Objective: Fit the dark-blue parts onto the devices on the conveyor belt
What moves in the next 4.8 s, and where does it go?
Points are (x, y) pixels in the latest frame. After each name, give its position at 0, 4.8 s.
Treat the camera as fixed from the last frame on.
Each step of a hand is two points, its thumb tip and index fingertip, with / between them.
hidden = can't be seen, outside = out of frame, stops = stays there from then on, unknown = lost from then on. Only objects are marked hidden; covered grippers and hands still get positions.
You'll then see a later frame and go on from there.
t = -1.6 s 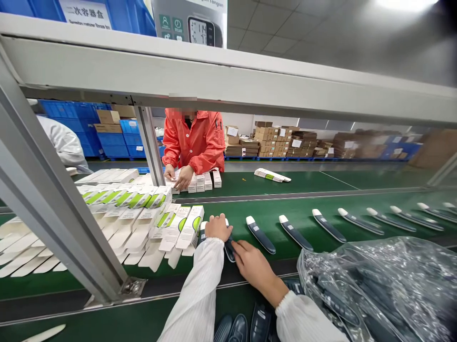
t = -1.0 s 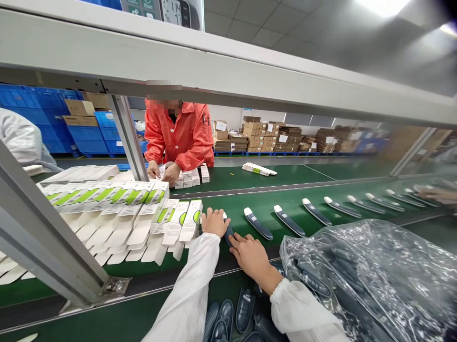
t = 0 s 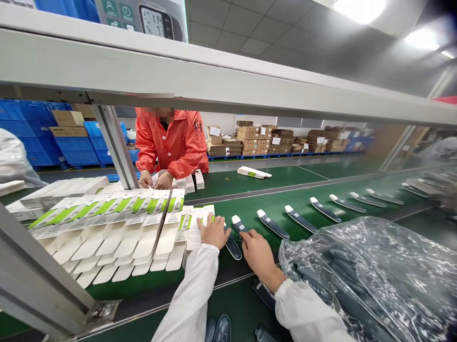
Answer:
left hand: (229, 227)/(226, 220) (187, 305)/(166, 330)

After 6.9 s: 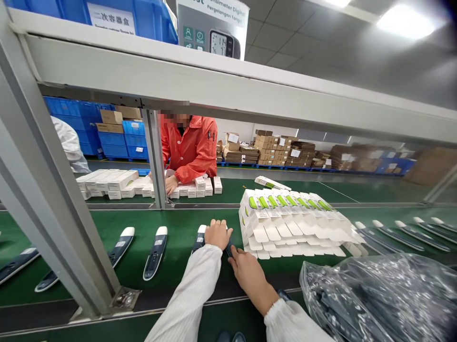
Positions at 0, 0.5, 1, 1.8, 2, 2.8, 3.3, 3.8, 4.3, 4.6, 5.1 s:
dark-blue cover: (231, 249) (320, 245) stops
blue device with white tip: (199, 240) (210, 251) (222, 251) (298, 246) stops
blue device with white tip: (156, 253) (156, 253) (156, 253) (156, 253) (197, 260) (221, 252) (239, 249) (370, 241) stops
dark-blue cover: hidden hidden hidden outside (254, 334) (229, 256) (243, 254) (262, 250) stops
blue device with white tip: hidden hidden hidden (169, 252) (169, 252) (169, 252) (169, 252) (169, 252) (235, 250) (242, 249) (254, 245)
dark-blue cover: hidden hidden hidden hidden hidden hidden hidden outside (250, 291) (243, 255) (257, 250)
left hand: (231, 228)/(226, 224) (217, 228)/(218, 224) (224, 232)/(220, 228) (219, 221)/(216, 210) (217, 234)/(219, 226) (228, 233)/(225, 226) (237, 232)/(234, 226) (230, 222)/(224, 212) (235, 232)/(228, 226) (241, 232)/(234, 227) (251, 231)/(243, 226)
right hand: (234, 258)/(232, 246) (286, 306)/(275, 284) (229, 248)/(229, 244) outside/(257, 335) unknown

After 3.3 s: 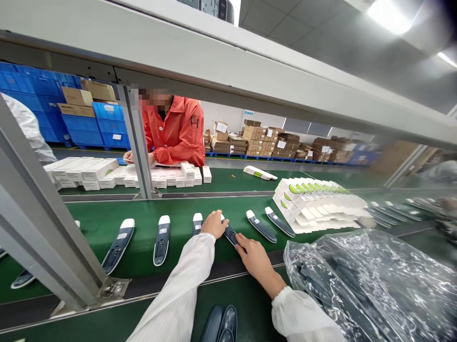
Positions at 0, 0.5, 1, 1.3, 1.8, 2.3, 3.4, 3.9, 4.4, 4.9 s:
blue device with white tip: (230, 233) (347, 217) stops
dark-blue cover: (233, 237) (252, 232) stops
blue device with white tip: (197, 224) (197, 224) (227, 235) (233, 233) (244, 229) (289, 224) stops
dark-blue cover: hidden outside (240, 269) (233, 239) (246, 233) (292, 228) stops
dark-blue cover: hidden hidden hidden hidden hidden (247, 297) (274, 229) stops
blue device with white tip: hidden hidden hidden hidden hidden (187, 231) (187, 231) (226, 232) (239, 230) (259, 229)
dark-blue cover: hidden hidden hidden hidden hidden (211, 331) (211, 331) (235, 240) (244, 235) (265, 233)
left hand: (227, 219)/(223, 213) (220, 210)/(214, 200) (224, 219)/(218, 214) (230, 219)/(224, 214) (240, 217)/(233, 212) (224, 219)/(225, 211) (227, 210)/(228, 200) (222, 219)/(222, 211) (232, 218)/(232, 214) (241, 214)/(239, 206)
right hand: (237, 245)/(233, 234) (257, 331)/(247, 303) (241, 246)/(233, 235) (237, 251)/(230, 241) (248, 245)/(240, 237) (243, 299)/(242, 292) (228, 316)/(212, 308) (240, 245)/(235, 234) (244, 246)/(240, 237) (251, 260)/(244, 250)

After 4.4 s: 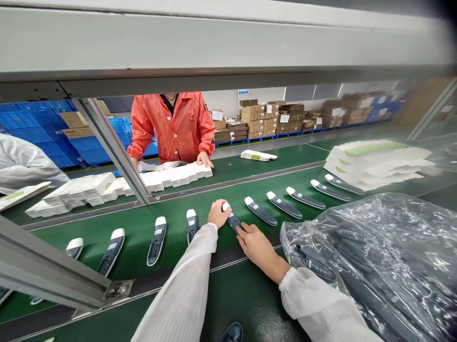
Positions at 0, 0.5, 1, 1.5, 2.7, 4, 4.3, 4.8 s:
blue device with white tip: (233, 220) (245, 219) (257, 216) (257, 216) (257, 216) hidden hidden hidden
dark-blue cover: (236, 225) (248, 223) (260, 221) (260, 221) (260, 221) hidden hidden hidden
blue device with white tip: (192, 226) (192, 226) (215, 226) (224, 219) (251, 216) hidden hidden hidden
dark-blue cover: hidden hidden (235, 261) (228, 224) (253, 221) hidden hidden hidden
blue device with white tip: hidden hidden hidden hidden hidden (214, 228) (223, 227) (230, 216)
dark-blue cover: hidden hidden hidden hidden hidden (303, 280) (266, 259) (233, 221)
left hand: (228, 209)/(228, 205) (235, 204)/(233, 197) (216, 213)/(212, 206) (226, 211)/(221, 204) (220, 210)/(218, 208) (216, 208)/(214, 205) (221, 210)/(218, 209) (229, 207)/(227, 207)
right hand: (240, 235)/(236, 227) (244, 248)/(239, 239) (242, 254)/(231, 250) (234, 241)/(227, 232) (237, 280)/(229, 268) (306, 290)/(289, 283) (269, 252)/(262, 253) (236, 239)/(233, 230)

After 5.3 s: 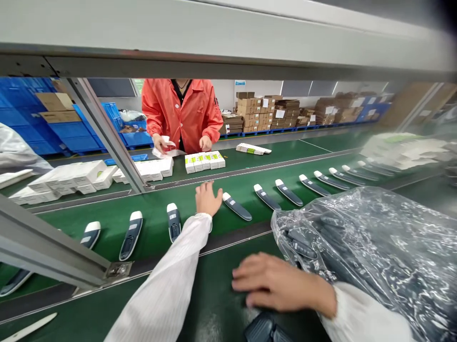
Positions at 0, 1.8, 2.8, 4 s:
blue device with white tip: hidden (216, 213) (234, 207) hidden
dark-blue cover: hidden (264, 288) (237, 213) hidden
left hand: (221, 190)/(215, 183) (214, 198)/(213, 196) (231, 197)/(228, 192) (225, 198)/(221, 195)
right hand: (246, 296)/(230, 283) (266, 295)/(250, 280) (240, 221)/(237, 211) unknown

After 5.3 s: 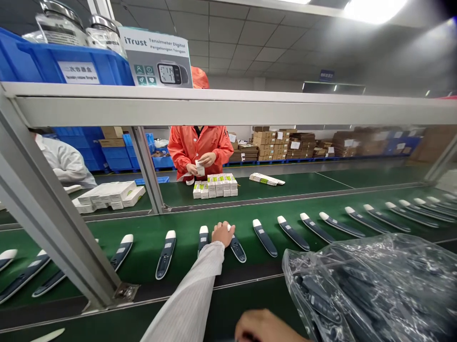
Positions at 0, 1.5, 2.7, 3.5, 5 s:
clear plastic bag of dark-blue parts: (371, 290) (371, 290) (447, 324) outside hidden
left hand: (233, 226)/(230, 228) (259, 222)/(254, 224) (347, 310)/(352, 312) (388, 295)/(394, 292) (301, 275)/(298, 278)

